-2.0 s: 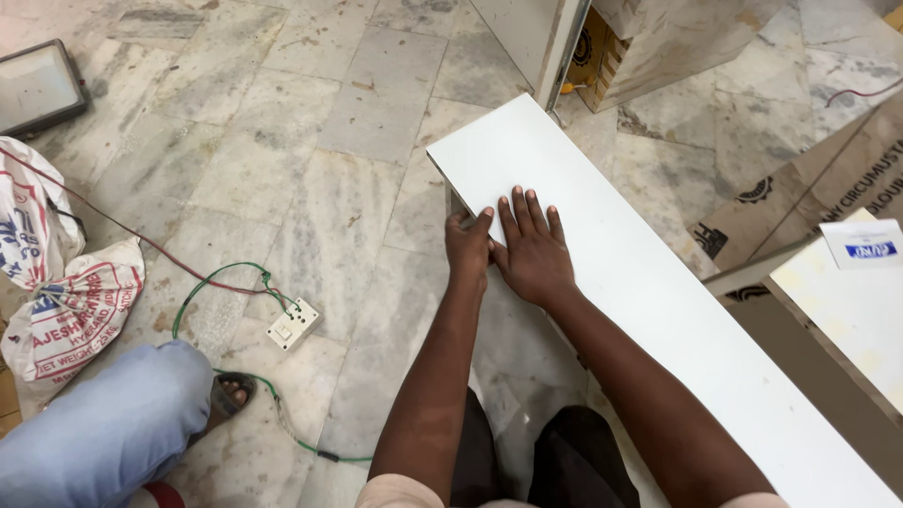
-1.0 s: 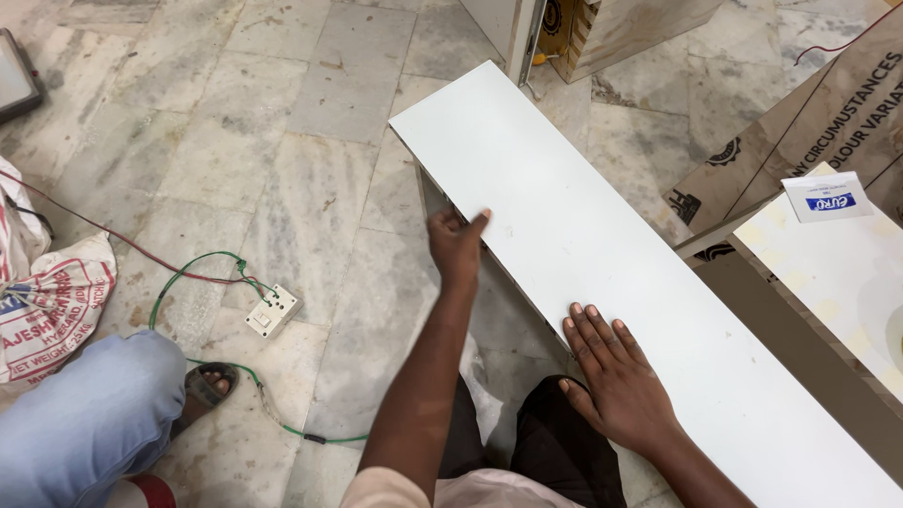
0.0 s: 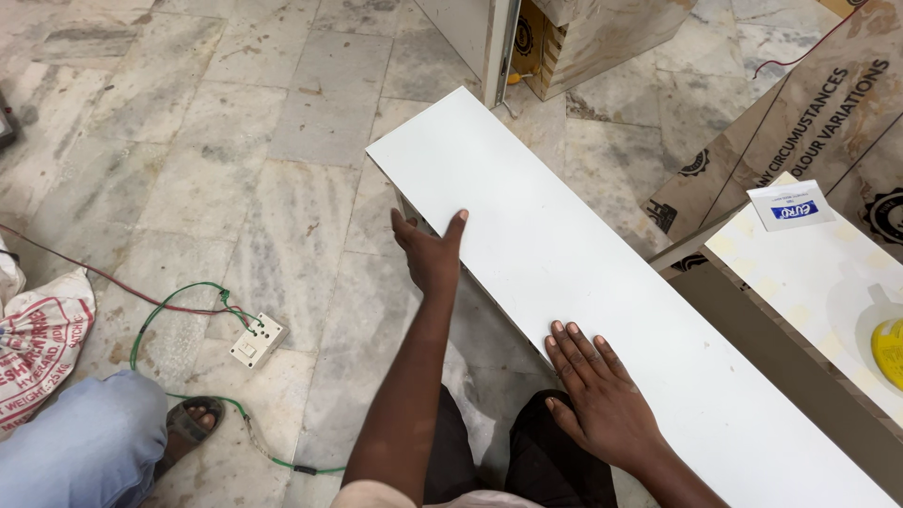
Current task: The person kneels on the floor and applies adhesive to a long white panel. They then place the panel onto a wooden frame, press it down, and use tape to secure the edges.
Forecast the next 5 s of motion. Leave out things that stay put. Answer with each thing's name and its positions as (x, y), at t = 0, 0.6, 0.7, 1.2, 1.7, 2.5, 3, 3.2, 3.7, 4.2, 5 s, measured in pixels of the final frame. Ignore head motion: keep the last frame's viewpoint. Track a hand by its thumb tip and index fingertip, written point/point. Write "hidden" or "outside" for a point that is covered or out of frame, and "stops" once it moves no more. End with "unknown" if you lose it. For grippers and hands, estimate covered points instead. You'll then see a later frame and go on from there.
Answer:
left hand: (470, 216)/(391, 211) (517, 296)/(450, 260) (507, 290)/(448, 259) (495, 279)/(488, 275) (499, 281)/(494, 278) (500, 279)/(488, 273) (474, 260)/(462, 254) (413, 210)/(392, 203) (363, 159)/(374, 169) (382, 180)/(378, 178) (525, 197)/(515, 153)
right hand: (547, 401)/(552, 338) (585, 346)/(571, 306) (581, 341)/(572, 300) (533, 443)/(547, 365) outside/(618, 422) outside/(620, 440) (493, 336)/(485, 279) (443, 268)/(432, 224) (381, 191)/(368, 159) (443, 150)/(442, 117) (542, 219)/(564, 177)

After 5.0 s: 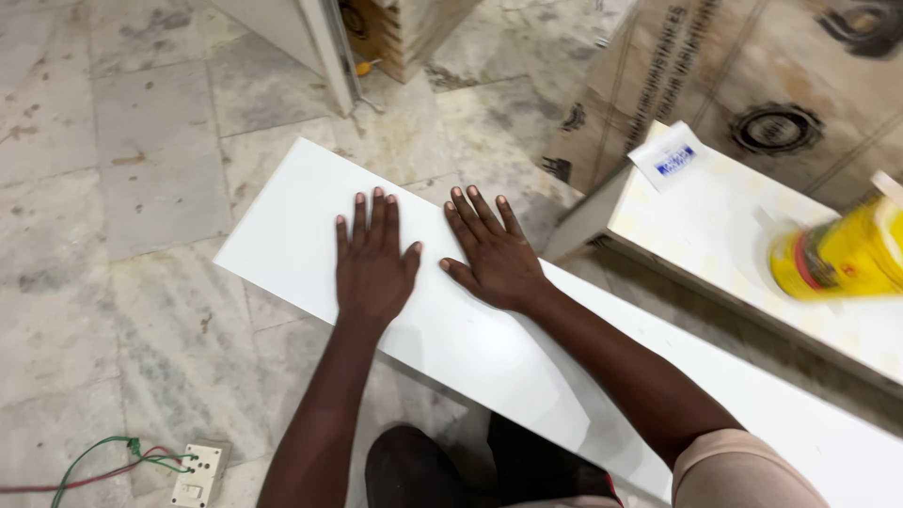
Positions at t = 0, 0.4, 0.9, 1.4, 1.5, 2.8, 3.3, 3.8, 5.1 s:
left hand: (418, 245)/(390, 199) (666, 359)/(662, 301) (842, 492)/(859, 435) outside outside (592, 358)/(565, 296) outside (785, 470)/(787, 398) (637, 385)/(618, 323)
right hand: (443, 262)/(452, 205) (669, 378)/(688, 322) outside outside outside outside outside outside (711, 400)/(775, 355)

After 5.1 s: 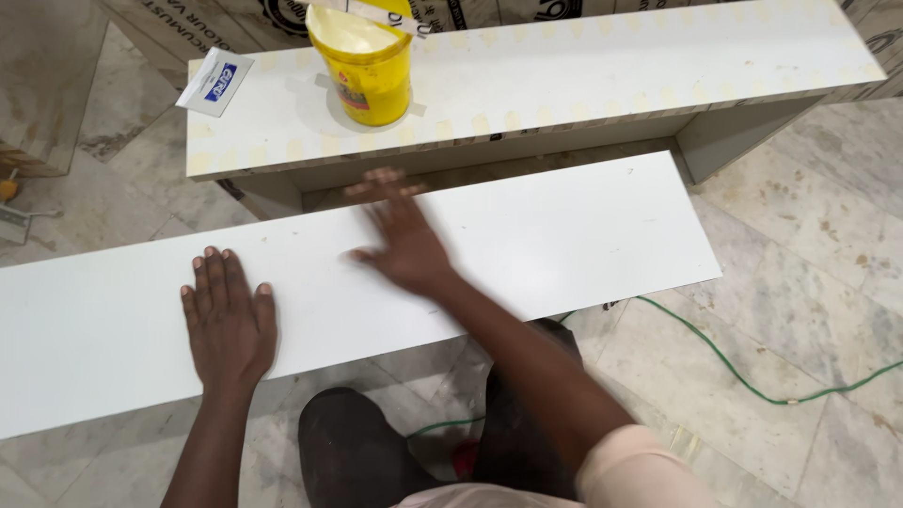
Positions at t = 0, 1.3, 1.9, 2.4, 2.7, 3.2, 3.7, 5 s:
left hand: (264, 288)/(222, 255) (267, 294)/(217, 256) (502, 271)/(468, 220) (145, 330)/(67, 324) (339, 268)/(298, 230) (293, 281)/(235, 239) (295, 286)/(239, 245) (661, 240)/(647, 198)
right hand: (355, 254)/(363, 187) (439, 233)/(455, 172) (592, 204)/(631, 171) (568, 209)/(612, 173) (384, 274)/(405, 218) (517, 237)/(555, 188) (579, 221)/(623, 183) (643, 184)/(635, 176)

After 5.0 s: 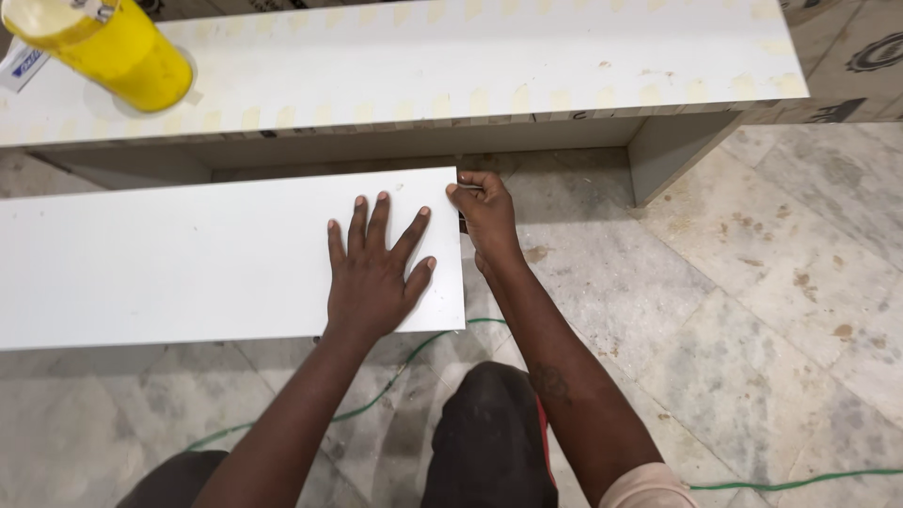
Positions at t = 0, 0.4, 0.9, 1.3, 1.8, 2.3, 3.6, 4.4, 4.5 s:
left hand: (431, 260)/(422, 210) (436, 252)/(435, 207) (432, 255)/(431, 210) (435, 262)/(416, 212) (377, 271)/(340, 215) (39, 248)/outside outside outside outside
right hand: (450, 189)/(458, 177) (460, 235)/(462, 210) (458, 318)/(460, 285) (445, 268)/(439, 251) (285, 245)/(278, 203) (54, 262)/(53, 215) outside outside outside

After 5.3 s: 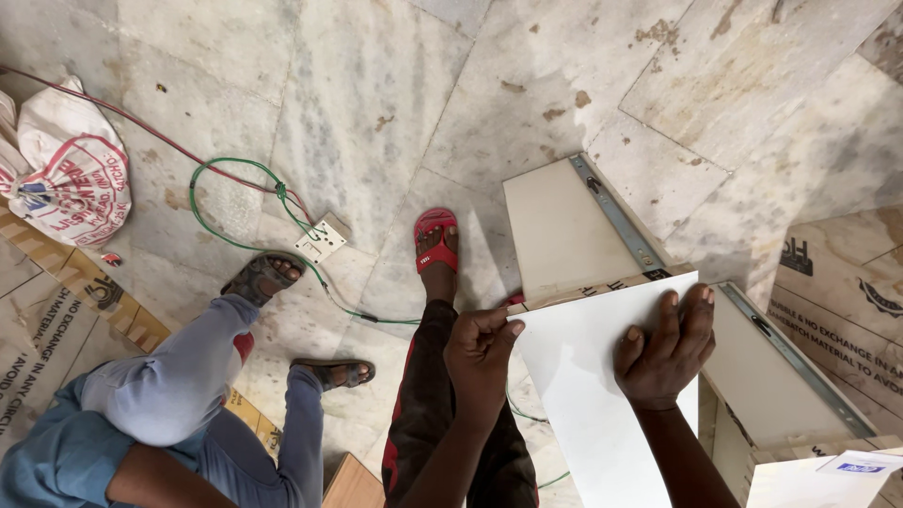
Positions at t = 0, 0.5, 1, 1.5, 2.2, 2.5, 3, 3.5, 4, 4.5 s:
left hand: (519, 324)/(508, 321) (520, 338)/(515, 338) (524, 394)/(522, 397) (564, 485)/(555, 485) outside outside outside outside outside outside
right hand: (639, 328)/(676, 293) (641, 320)/(678, 285) (654, 305)/(693, 286) (665, 351)/(696, 342) outside outside outside outside outside outside

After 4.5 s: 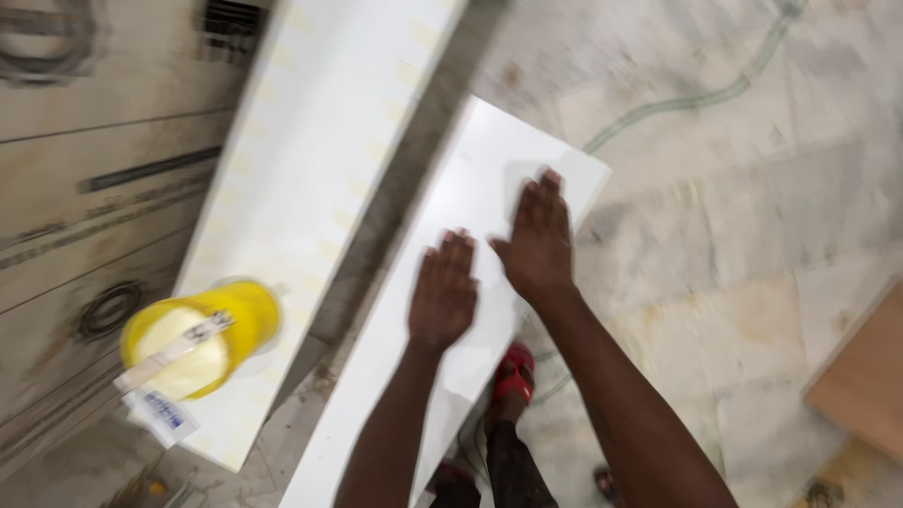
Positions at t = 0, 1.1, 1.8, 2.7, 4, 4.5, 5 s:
roll of beige masking tape: hidden outside outside (615, 238) (748, 279) stops
left hand: (474, 280)/(467, 240) outside outside (691, 264)/(665, 230) (773, 267)/(758, 267) (781, 273)/(755, 269) (760, 270)/(745, 258)
right hand: (490, 242)/(534, 183) (97, 466)/(106, 455) outside (699, 183)/(712, 173) (772, 249)/(772, 244) (777, 258)/(778, 235) (757, 260)/(769, 255)

